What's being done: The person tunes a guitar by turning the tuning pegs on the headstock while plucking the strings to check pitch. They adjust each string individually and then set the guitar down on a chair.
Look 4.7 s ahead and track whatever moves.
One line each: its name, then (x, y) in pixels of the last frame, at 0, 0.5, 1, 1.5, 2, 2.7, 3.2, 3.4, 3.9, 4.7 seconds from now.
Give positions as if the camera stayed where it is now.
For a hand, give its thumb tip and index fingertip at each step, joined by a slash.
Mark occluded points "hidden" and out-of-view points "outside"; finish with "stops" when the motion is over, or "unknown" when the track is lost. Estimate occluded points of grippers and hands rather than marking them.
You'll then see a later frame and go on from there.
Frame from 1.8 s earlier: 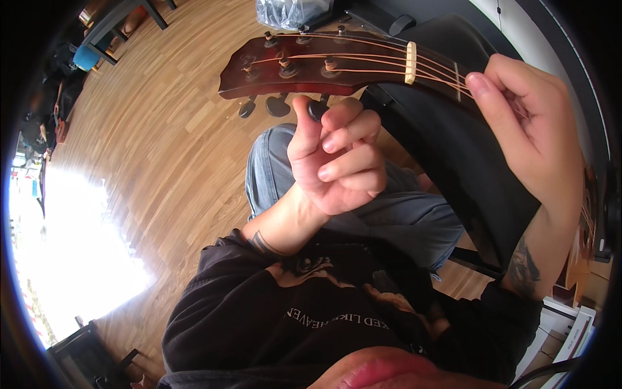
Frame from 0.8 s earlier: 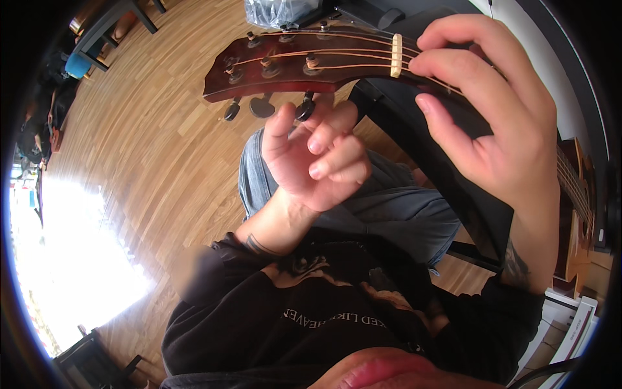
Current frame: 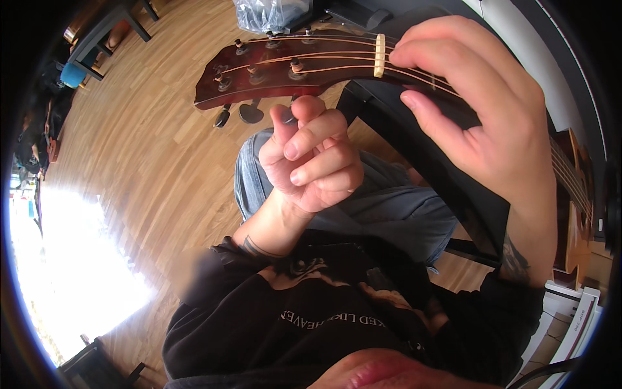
black guitar tuning peg: (290, 115) (293, 112) (290, 112) (288, 113) (289, 116) (287, 114) (295, 111) (290, 114) (303, 113) (294, 111)
left hand: (269, 108)/(283, 111) (270, 116)/(296, 111) (273, 90)/(293, 124) (283, 110)/(292, 129) (261, 112)/(286, 114) (274, 103)/(285, 128) (290, 113)/(298, 114) (286, 125)/(289, 90) (273, 107)/(292, 140) (271, 95)/(290, 136)
right hand: (419, 91)/(406, 59) (419, 88)/(401, 61) (423, 92)/(429, 76) (425, 86)/(456, 86) (427, 104)/(451, 101) (432, 95)/(440, 83) (428, 79)/(453, 80) (428, 98)/(447, 90) (428, 87)/(441, 81) (428, 97)/(446, 90)

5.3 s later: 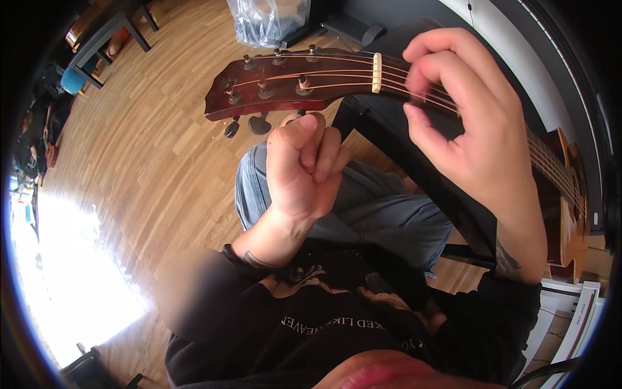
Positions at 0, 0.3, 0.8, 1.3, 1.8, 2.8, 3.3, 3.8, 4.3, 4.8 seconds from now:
left hand: (290, 108)/(302, 161) (263, 119)/(296, 131) (263, 113)/(295, 156) (268, 113)/(293, 157) (274, 112)/(293, 158) (280, 109)/(299, 159) (291, 112)/(287, 159) (280, 116)/(299, 129) (269, 103)/(292, 146) (260, 115)/(299, 150)
right hand: (425, 107)/(434, 94) (421, 108)/(431, 90) (421, 100)/(412, 67) (420, 100)/(420, 84) (419, 101)/(426, 87) (422, 99)/(427, 88) (425, 99)/(437, 92) (426, 99)/(443, 99) (422, 107)/(429, 95) (428, 107)/(426, 95)

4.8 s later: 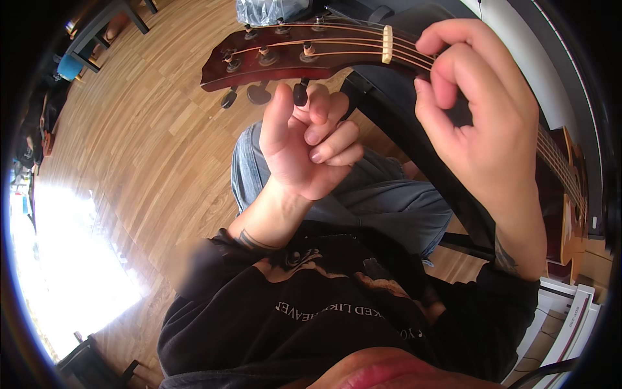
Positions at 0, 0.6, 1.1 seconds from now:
left hand: (261, 87)/(301, 124) (265, 82)/(318, 105) (328, 120)/(350, 161)
right hand: (439, 86)/(439, 72) (404, 101)/(378, 24) (401, 113)/(362, 38)

